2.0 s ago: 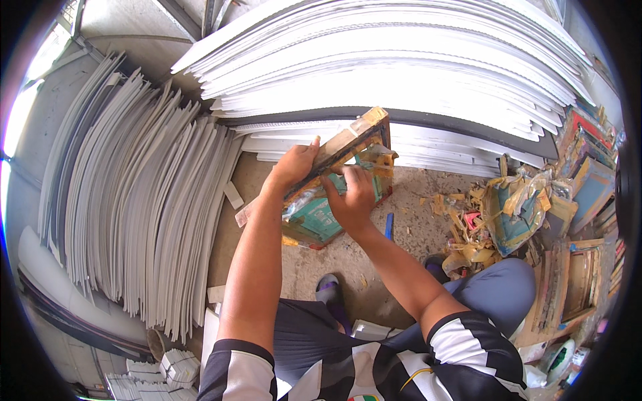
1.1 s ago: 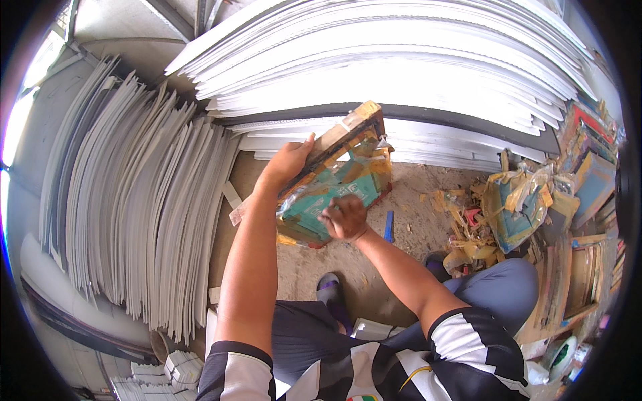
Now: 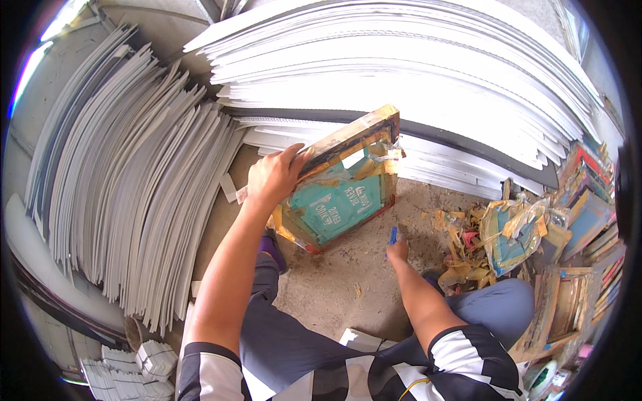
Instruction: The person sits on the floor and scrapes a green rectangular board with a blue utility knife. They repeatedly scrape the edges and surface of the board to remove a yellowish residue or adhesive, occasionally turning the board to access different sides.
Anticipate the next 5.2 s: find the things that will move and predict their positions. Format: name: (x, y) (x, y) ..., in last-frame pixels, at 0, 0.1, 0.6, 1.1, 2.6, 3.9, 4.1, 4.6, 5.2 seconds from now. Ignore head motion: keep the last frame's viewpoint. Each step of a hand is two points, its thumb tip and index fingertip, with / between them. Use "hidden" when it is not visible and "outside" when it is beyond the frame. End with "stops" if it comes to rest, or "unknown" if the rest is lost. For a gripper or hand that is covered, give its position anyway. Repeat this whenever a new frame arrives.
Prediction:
wooden-framed green screen board: (331, 185) (317, 189) stops
blue utility knife: (393, 237) (387, 217) (347, 166) (312, 178) (327, 217) hidden hidden (354, 248) (354, 248)
left hand: (304, 157)/(296, 149) (291, 164)/(282, 154) (297, 165)/(284, 148) (299, 165)/(284, 149) stops
right hand: (391, 241)/(396, 234) (391, 224)/(394, 220) (368, 174)/(372, 164) (341, 183)/(340, 164) (340, 223)/(345, 212) (316, 160)/(323, 160) (317, 161)/(324, 160) (323, 158)/(325, 156) (328, 156)/(326, 155)

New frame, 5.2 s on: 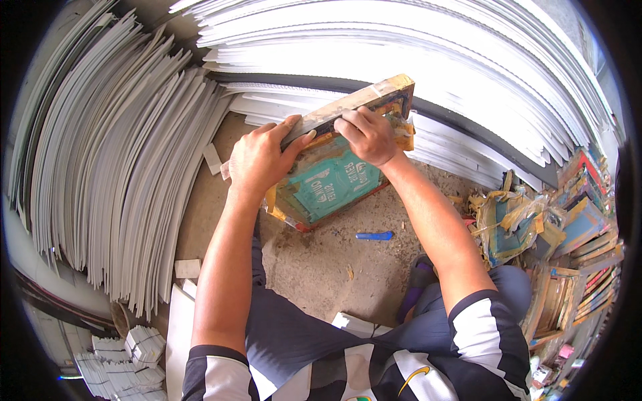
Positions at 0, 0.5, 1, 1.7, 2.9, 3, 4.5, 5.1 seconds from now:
blue utility knife: (374, 237) (374, 237) (374, 237) (337, 185) (375, 125) (374, 125) (371, 126) (362, 148)
right hand: (344, 125)/(342, 124) (340, 199)/(346, 190) (377, 245)/(381, 226) (343, 189)/(347, 189) (370, 126)/(371, 119) (370, 126)/(371, 120) (369, 125)/(368, 117) (380, 147)/(371, 135)

